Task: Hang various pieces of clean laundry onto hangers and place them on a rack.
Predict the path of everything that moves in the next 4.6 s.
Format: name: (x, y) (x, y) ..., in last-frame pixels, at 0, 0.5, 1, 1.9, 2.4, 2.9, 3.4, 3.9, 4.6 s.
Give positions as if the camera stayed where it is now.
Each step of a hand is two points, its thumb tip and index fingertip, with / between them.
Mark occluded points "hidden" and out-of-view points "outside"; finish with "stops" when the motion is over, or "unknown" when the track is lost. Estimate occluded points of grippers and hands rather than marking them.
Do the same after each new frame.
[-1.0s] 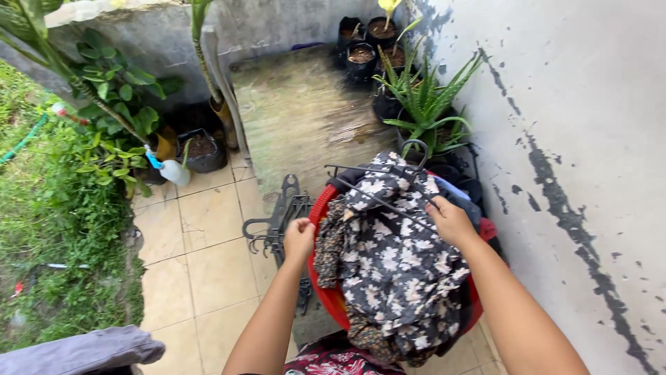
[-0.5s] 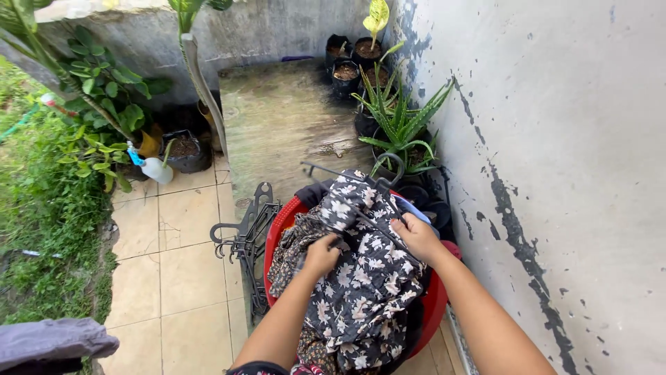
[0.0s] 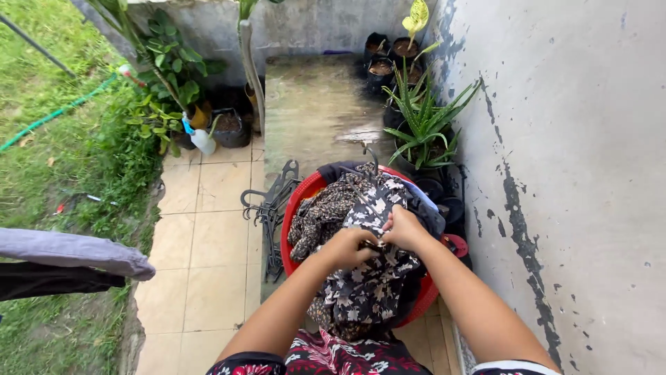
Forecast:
black floral blouse: (366, 260) (361, 281) (357, 269) (331, 267) (313, 283) (317, 282) (325, 267) (329, 269) (332, 281)
black plastic hanger: (379, 193) (393, 192) (385, 212) (280, 192) (277, 199) (279, 199) (295, 193) (305, 176) (334, 173)
left hand: (373, 255)/(377, 246) (329, 239)/(332, 233) (296, 220)/(293, 197) (272, 204)/(279, 215) (265, 208)/(274, 221) (267, 209)/(274, 220) (274, 207)/(275, 223) (284, 184)/(281, 186) (260, 203)/(257, 187)
right hand: (382, 239)/(391, 220) (403, 235)/(417, 225) (420, 218)/(438, 232) (345, 198)/(347, 177) (314, 254)/(327, 251) (346, 242)/(338, 231) (379, 182)/(382, 175) (404, 180)/(402, 149) (416, 178)/(410, 169)

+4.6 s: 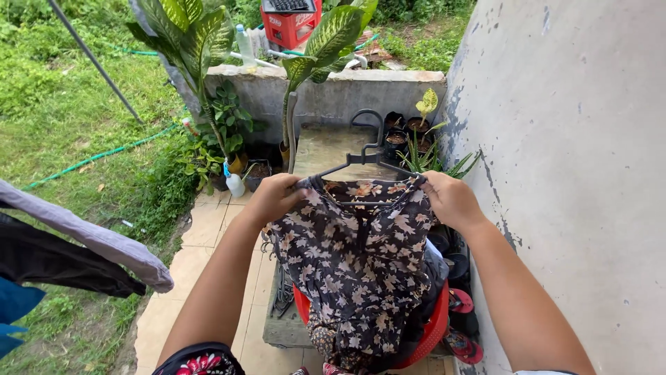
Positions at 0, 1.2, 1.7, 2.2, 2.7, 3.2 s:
black floral blouse: (354, 260) (280, 350) outside outside hidden hidden
black plastic hanger: (363, 175) (296, 246) outside outside hidden hidden
left hand: (306, 193)/(305, 182) (184, 238)/(194, 237) outside outside unknown
right hand: (423, 182)/(419, 178) (405, 318)/(405, 317) outside outside unknown

